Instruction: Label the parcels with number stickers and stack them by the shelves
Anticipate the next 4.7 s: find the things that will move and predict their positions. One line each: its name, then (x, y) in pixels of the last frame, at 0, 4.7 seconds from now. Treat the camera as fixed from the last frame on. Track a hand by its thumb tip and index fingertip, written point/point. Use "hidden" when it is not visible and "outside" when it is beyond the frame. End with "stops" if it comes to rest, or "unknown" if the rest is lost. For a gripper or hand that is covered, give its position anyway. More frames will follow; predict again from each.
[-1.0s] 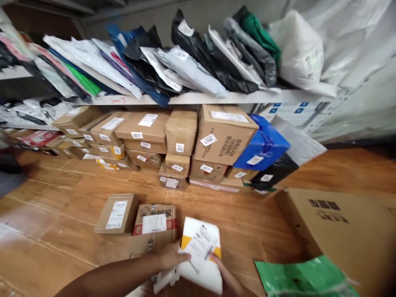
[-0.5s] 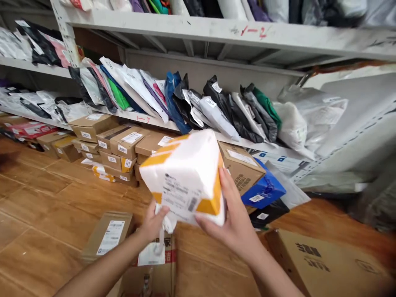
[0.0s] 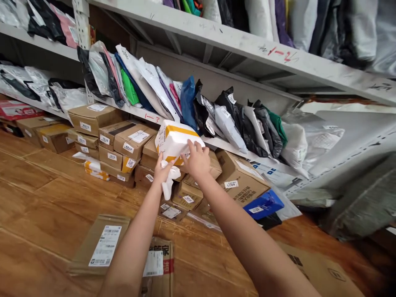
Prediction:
flat brown box with white label: (100, 246) (177, 227)
right hand: (182, 153)/(188, 140) (191, 250)/(210, 247)

